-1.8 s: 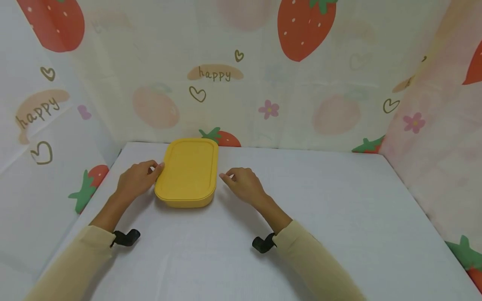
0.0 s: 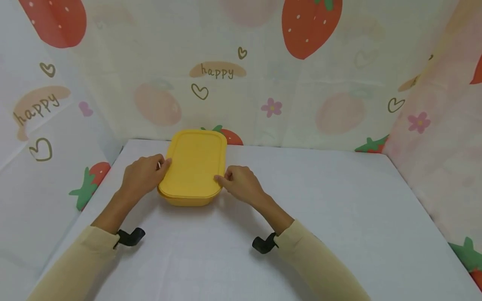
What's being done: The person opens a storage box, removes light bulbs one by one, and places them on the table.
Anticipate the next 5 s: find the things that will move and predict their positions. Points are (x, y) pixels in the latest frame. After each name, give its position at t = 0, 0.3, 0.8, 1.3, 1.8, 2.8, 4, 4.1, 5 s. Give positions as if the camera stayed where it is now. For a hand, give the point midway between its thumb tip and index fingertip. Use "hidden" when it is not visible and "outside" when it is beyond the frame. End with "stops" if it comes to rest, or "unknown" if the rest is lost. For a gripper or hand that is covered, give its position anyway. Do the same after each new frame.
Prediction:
yellow plastic box lid: (194, 163) (199, 167) (213, 178) (227, 191) (235, 206) (245, 230) (242, 239) stops
left hand: (169, 165) (174, 169) (184, 179) (197, 191) (206, 203) (214, 226) (213, 237) (213, 237) (187, 176)
right hand: (220, 180) (227, 185) (241, 197) (254, 210) (262, 227) (271, 248) (268, 256) (268, 257) (254, 211)

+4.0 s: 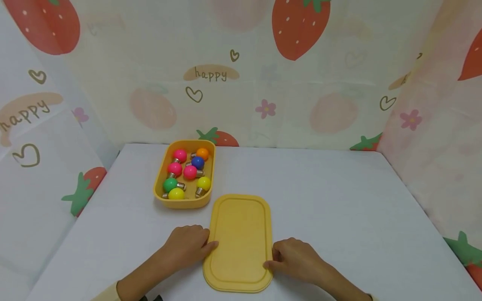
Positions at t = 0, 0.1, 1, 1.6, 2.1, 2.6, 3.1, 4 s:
left hand: (210, 240) (210, 240) (182, 179) (166, 154) (166, 159) stops
right hand: (265, 258) (265, 258) (250, 212) (225, 188) (210, 171) (196, 171) (198, 181) (197, 183)

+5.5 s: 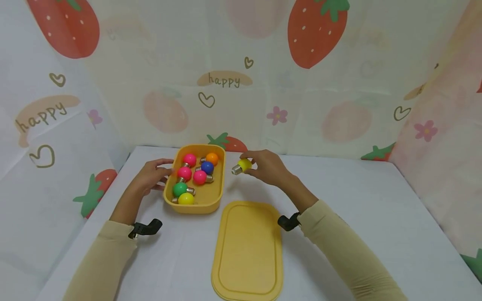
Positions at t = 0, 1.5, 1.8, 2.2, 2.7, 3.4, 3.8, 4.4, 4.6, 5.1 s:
right hand: (240, 166) (246, 165) (246, 166) (246, 166) (245, 165) (221, 166) (207, 178) (187, 193) (186, 195) (185, 198)

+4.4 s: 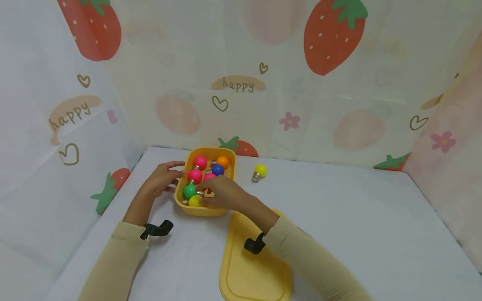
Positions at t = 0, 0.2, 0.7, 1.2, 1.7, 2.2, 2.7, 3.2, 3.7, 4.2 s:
yellow light bulb: (194, 201) (194, 201) (193, 204) (192, 204) (195, 201) (207, 194) (220, 188) (238, 182) (250, 179) (257, 175)
right hand: (198, 194) (197, 196) (196, 200) (194, 199) (196, 198) (206, 192) (219, 187) (237, 181) (248, 177) (255, 174)

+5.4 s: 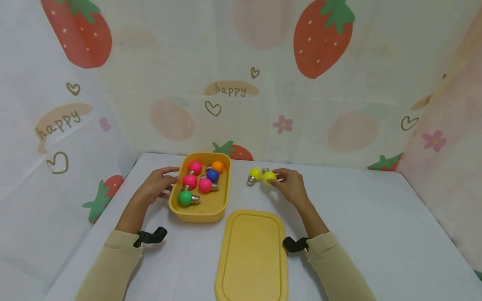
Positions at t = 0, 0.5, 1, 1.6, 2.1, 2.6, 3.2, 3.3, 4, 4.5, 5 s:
right hand: (265, 175) (268, 179) (269, 180) (269, 180) (270, 178) (270, 171) (250, 175) (245, 177) (214, 182) (197, 187) (191, 191)

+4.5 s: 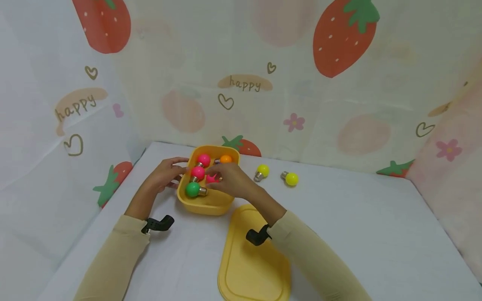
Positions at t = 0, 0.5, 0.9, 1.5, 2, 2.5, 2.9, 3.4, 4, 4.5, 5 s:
green light bulb: (194, 190) (194, 190) (193, 189) (192, 191) (198, 184) (202, 175) (213, 170) (230, 167) (248, 166) (269, 163) (285, 162)
right hand: (206, 179) (199, 183) (194, 187) (192, 189) (198, 184) (203, 175) (212, 171) (228, 168) (244, 166) (264, 163) (280, 162)

